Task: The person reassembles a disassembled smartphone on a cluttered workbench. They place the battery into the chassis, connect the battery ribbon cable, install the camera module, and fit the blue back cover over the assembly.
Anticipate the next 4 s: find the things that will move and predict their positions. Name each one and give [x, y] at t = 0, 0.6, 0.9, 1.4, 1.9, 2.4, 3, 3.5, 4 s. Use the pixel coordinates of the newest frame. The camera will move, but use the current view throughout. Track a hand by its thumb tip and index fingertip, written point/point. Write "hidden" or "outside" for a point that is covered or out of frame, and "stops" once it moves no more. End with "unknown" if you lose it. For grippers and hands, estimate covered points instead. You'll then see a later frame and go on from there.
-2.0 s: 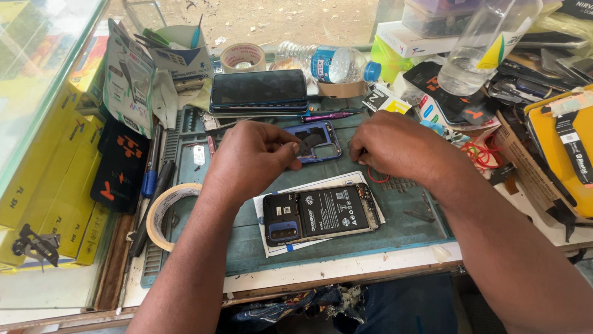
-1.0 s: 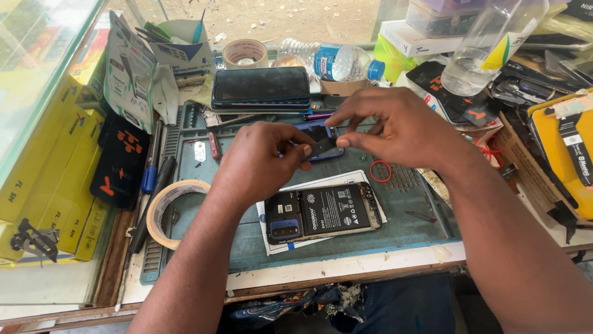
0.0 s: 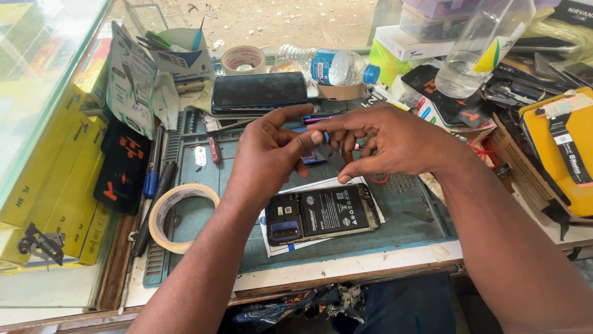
small black speaker module: [331, 154] [333, 126] [336, 124] [342, 146] [376, 197] [367, 203] [367, 202] [366, 204] hidden
left hand: [318, 139]/[309, 114] [314, 136]/[317, 132] [317, 131]/[314, 136] [323, 140]/[323, 121] [355, 239]/[353, 169] [349, 249]/[352, 181] [351, 241]/[354, 187] [349, 242]/[356, 187] [305, 175]/[308, 140]
right hand: [343, 180]/[312, 129] [350, 117]/[337, 142] [364, 103]/[335, 126] [360, 165]/[336, 135] [387, 217]/[380, 191] [378, 227]/[373, 201] [378, 230]/[376, 212] [382, 238]/[379, 224] [349, 211]/[344, 194]

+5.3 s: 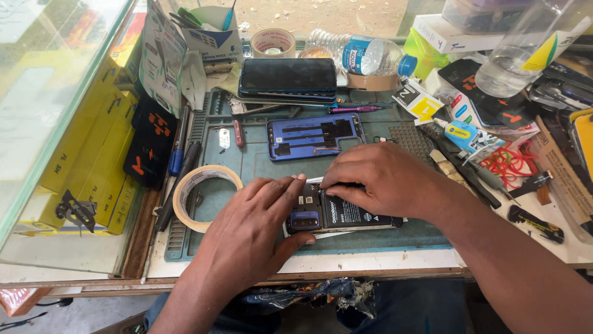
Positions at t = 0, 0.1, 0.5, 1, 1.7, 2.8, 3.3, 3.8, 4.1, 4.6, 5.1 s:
left hand: [310, 239]/[296, 176] [308, 240]/[293, 177] [308, 240]/[282, 177] [311, 237]/[282, 179] [312, 239]/[281, 176] [305, 236]/[286, 183] [304, 236]/[287, 184] [304, 235]/[287, 182] [304, 235]/[287, 182] [305, 233]/[289, 179] [305, 230]/[291, 179]
right hand: [333, 196]/[329, 186] [335, 194]/[330, 185] [333, 177]/[324, 170] [334, 162]/[331, 162] [321, 184]/[323, 181] [339, 215]/[329, 208] [337, 216]/[334, 207] [336, 214]/[326, 205] [333, 218]/[340, 208] [349, 214]/[322, 205] [356, 146]/[348, 121]

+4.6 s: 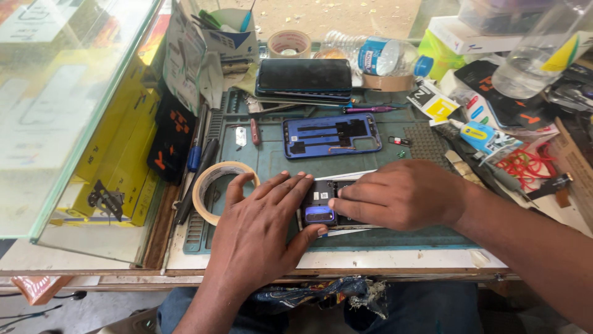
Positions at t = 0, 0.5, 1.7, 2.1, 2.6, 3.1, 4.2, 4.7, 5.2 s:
black and blue camera cover module: [320, 203] [320, 203] [299, 170] [308, 158] [292, 157] hidden hidden hidden [284, 160]
blue phone back cover: [332, 136] [332, 136] [335, 126] [340, 104] [350, 91] [350, 115] [380, 101] [397, 99] [356, 165]
left hand: [321, 227]/[305, 175] [320, 224]/[307, 175] [294, 173]/[295, 164] [302, 164]/[308, 156] [288, 158]/[297, 153] [341, 168]/[341, 70] [376, 167]/[352, 48] [407, 186]/[374, 65] [305, 199]/[292, 165]
right hand: [363, 210]/[337, 200] [370, 144]/[362, 119] [382, 134]/[387, 126] [393, 125]/[401, 114] [398, 120]/[411, 107] [398, 138]/[412, 128] [394, 157]/[376, 72] [399, 151]/[396, 60] [367, 203]/[346, 149]

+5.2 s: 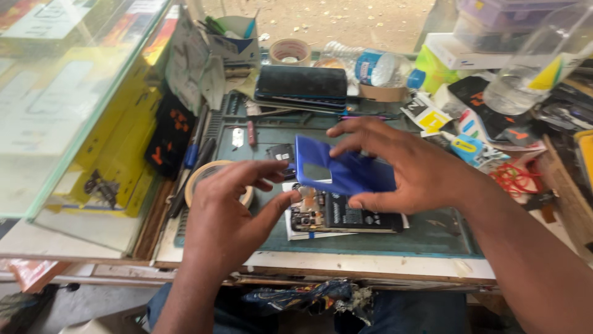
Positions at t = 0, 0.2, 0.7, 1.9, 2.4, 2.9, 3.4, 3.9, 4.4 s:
blue phone back cover: [346, 169] [339, 188] [342, 200] [338, 197] [336, 204] [336, 185] [341, 177] [339, 181] [348, 185]
left hand: [295, 198]/[284, 165] [296, 217]/[278, 176] [300, 220]/[298, 204] [300, 217]/[297, 204] [319, 253]/[310, 224] [335, 231]/[333, 209] [341, 202]/[343, 198] [341, 203]/[343, 200] [341, 246]/[334, 227]
right hand: [355, 207]/[338, 153] [351, 225]/[332, 177] [351, 235]/[325, 195] [353, 232]/[322, 187] [348, 240]/[321, 194] [353, 229]/[336, 180] [353, 220]/[338, 169] [354, 224]/[338, 170] [363, 224]/[347, 181]

